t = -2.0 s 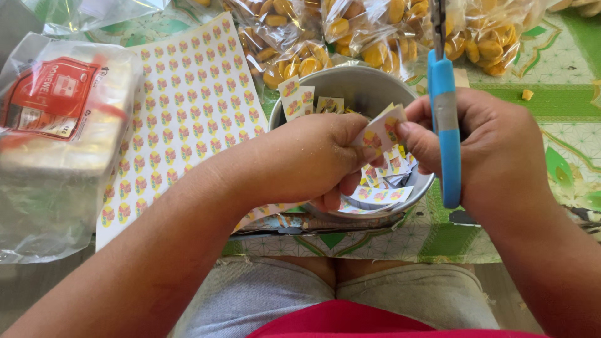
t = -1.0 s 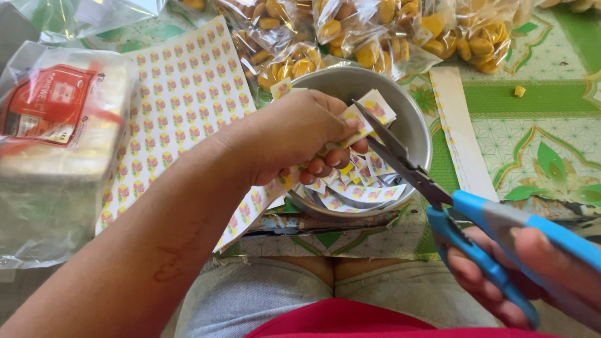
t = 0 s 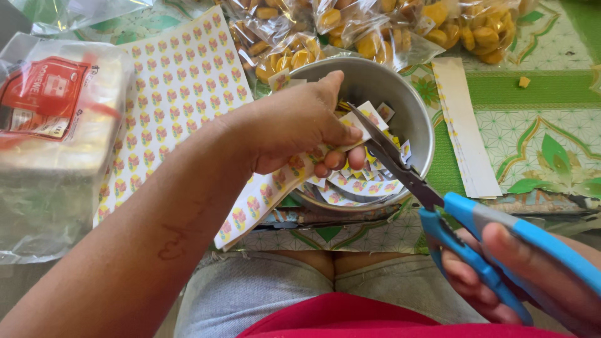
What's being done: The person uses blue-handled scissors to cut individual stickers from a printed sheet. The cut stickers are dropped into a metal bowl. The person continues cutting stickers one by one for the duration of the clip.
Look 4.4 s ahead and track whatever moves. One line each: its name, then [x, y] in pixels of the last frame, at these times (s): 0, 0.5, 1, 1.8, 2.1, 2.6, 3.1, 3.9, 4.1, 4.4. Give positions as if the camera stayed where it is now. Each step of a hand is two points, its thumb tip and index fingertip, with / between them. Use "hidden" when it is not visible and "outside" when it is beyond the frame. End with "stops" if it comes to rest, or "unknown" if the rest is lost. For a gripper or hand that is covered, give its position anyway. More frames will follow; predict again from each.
blue-handled scissors: [441, 207] [478, 145] [400, 111] [453, 201] [432, 193] [444, 208] [438, 202] [443, 219] [430, 212] [447, 202]
stack of printed sticker strips: [297, 167] [293, 184] [362, 167] [301, 137] [308, 143] [293, 140] [291, 148] [290, 147] [306, 155] [322, 137]
left hand: [357, 134]/[359, 107] [364, 145]/[342, 73] [359, 171]/[364, 146] [305, 137]/[298, 157] [314, 141]/[302, 165] [312, 128]/[305, 149] [325, 123]/[315, 144] [328, 127]/[340, 97] [344, 137]/[351, 93] [303, 146]/[327, 116]
right hand: [501, 230]/[487, 280] [456, 192]/[453, 200] [394, 159]/[400, 161] [524, 225]/[484, 267] [490, 218]/[461, 265] [505, 228]/[471, 275] [490, 223]/[472, 278] [504, 240]/[473, 287] [480, 233]/[460, 281] [494, 227]/[481, 278]

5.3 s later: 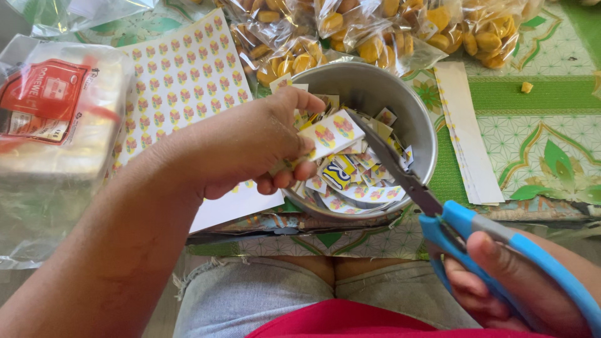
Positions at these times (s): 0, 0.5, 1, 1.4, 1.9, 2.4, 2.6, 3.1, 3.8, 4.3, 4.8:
blue-handled scissors: [441, 216] [433, 218] [454, 217] [435, 219] [428, 223] [436, 223] [430, 213] [425, 203] [438, 193] [462, 172] [456, 86]
stack of printed sticker strips: [319, 141] [336, 142] [323, 131] [348, 134] [347, 140] [352, 150] [355, 152] [336, 144] hidden hidden hidden
printed sticker strip: [282, 84] [282, 84] [282, 84] hidden hidden hidden hidden hidden [305, 112] [201, 148] [385, 148]
left hand: [313, 145]/[319, 111] [335, 144]/[336, 108] [309, 134]/[292, 80] [333, 133]/[313, 79] [342, 130]/[312, 77] [349, 135]/[328, 91] [355, 137]/[326, 86] [339, 132]/[328, 101] [300, 85]/[288, 70] [271, 11]/[292, 30] [359, 162]/[378, 136]
right hand: [482, 232]/[474, 284] [480, 241]/[465, 292] [507, 239]/[487, 296] [477, 246]/[472, 296] [485, 250]/[468, 308] [489, 240]/[469, 298] [479, 232]/[457, 298] [479, 213]/[451, 283] [494, 206]/[449, 274] [480, 202]/[451, 227] [426, 145]/[426, 143]

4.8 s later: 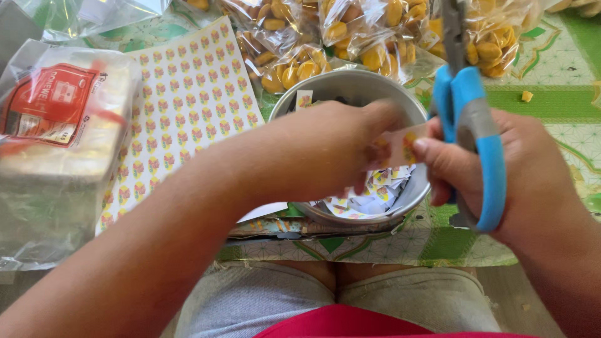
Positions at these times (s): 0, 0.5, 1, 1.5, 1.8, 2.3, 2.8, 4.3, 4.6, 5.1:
blue-handled scissors: [460, 89] [471, 209] [442, 205] [434, 210] [450, 215] [439, 221] [431, 147] [444, 219] [433, 219] [424, 218]
printed sticker strip: [390, 150] [283, 136] [294, 159] [299, 164] [291, 156] [297, 165] [394, 191] [303, 143] [308, 158] [308, 157]
left hand: [363, 164]/[382, 138] [321, 112]/[315, 133] [341, 130]/[337, 150] [357, 125]/[347, 149] [329, 127]/[344, 106] [347, 137]/[348, 82] [389, 191]/[399, 110] [320, 140]/[303, 159] [335, 143]/[318, 161] [346, 136]/[338, 155]
right hand: [430, 148]/[430, 146] [542, 228]/[486, 278] [486, 218]/[474, 282] [480, 231]/[462, 286] [506, 236]/[477, 292] [480, 239]/[479, 297] [422, 198]/[429, 201] [500, 245]/[468, 289] [468, 240]/[464, 291] [465, 244]/[465, 288]

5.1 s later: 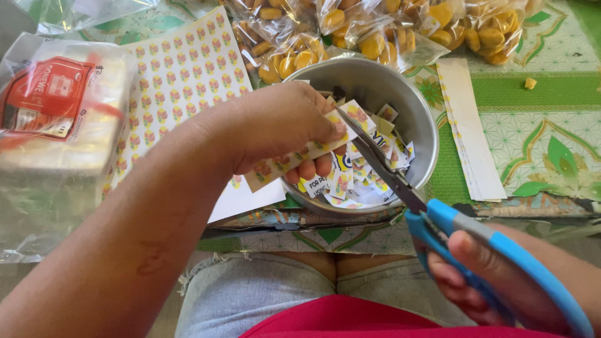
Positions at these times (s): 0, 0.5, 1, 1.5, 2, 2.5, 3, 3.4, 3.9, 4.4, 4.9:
blue-handled scissors: [423, 211] [433, 139] [475, 170] [456, 217] [433, 205] [430, 204] [436, 217] [428, 203] [445, 207] [422, 208] [445, 183]
printed sticker strip: [305, 152] [390, 187] [314, 109] [314, 110] [325, 132] [328, 128] [322, 113] [340, 125] [329, 111] [346, 122] [323, 135]
left hand: [343, 130]/[335, 150] [377, 197]/[397, 132] [301, 121]/[293, 144] [298, 122]/[295, 142] [312, 138]/[303, 159] [320, 131]/[311, 153] [323, 115]/[320, 139] [329, 117]/[324, 131] [309, 107]/[307, 121] [334, 113]/[326, 130] [311, 113]/[308, 110]
right hand: [463, 237]/[464, 280] [418, 198]/[423, 197] [531, 207]/[466, 236] [519, 239]/[479, 280] [478, 222]/[465, 283] [487, 233]/[460, 282] [489, 243]/[467, 286] [477, 223]/[461, 282] [500, 237]/[474, 282] [475, 234]/[454, 284] [495, 207]/[460, 259]

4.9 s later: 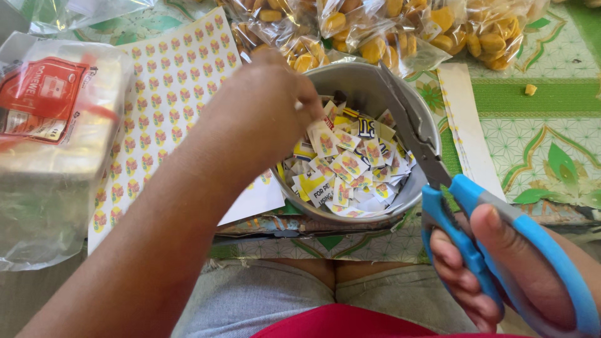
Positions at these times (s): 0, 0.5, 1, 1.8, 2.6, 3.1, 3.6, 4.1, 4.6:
blue-handled scissors: [445, 188] [440, 181] [439, 175] [432, 180] [467, 103] [508, 60] [558, 86] [471, 192] [434, 186]
printed sticker strip: hidden [304, 95] hidden hidden [292, 83] [445, 98] [430, 144] [298, 111] [306, 135]
left hand: [312, 116]/[308, 114] [301, 106]/[320, 82] [295, 99]/[306, 89] [294, 93]/[298, 80] [277, 22]/[290, 20] [413, 115]/outside [353, 164]/[373, 150] [295, 113]/[298, 140] [314, 131]/[313, 156]
right hand: [495, 212]/[460, 264] [475, 214]/[445, 262] [472, 208]/[445, 248] [455, 211]/[440, 249] [441, 160]/[434, 156] [448, 125]/[462, 108] [492, 133]/[485, 134] [558, 220]/[468, 259] [524, 219]/[463, 268]

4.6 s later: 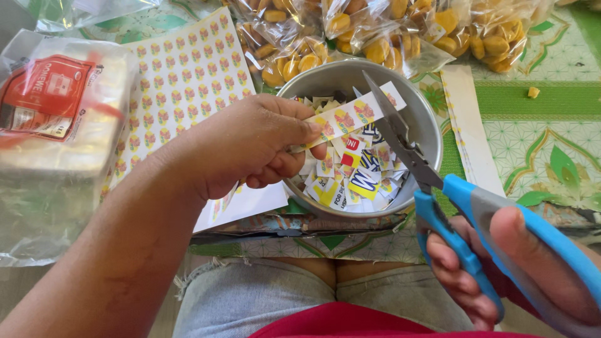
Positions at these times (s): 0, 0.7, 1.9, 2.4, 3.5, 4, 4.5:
blue-handled scissors: [436, 186] [433, 201] [428, 216] [453, 151] [438, 204] [440, 212] [430, 207]
printed sticker strip: [310, 134] [316, 135] [318, 151] [405, 191] [325, 132] [320, 119] [319, 124]
left hand: [317, 131]/[316, 155] [332, 125]/[332, 152] [343, 131]/[346, 90] [376, 201]/[392, 91] [322, 136]/[327, 158] [319, 124]/[325, 146] [331, 121]/[337, 128]
right hand: [524, 218]/[465, 268] [496, 226]/[462, 279] [489, 247]/[464, 296] [430, 213]/[431, 207] [505, 228]/[461, 277] [502, 239]/[467, 290] [478, 234]/[463, 288]

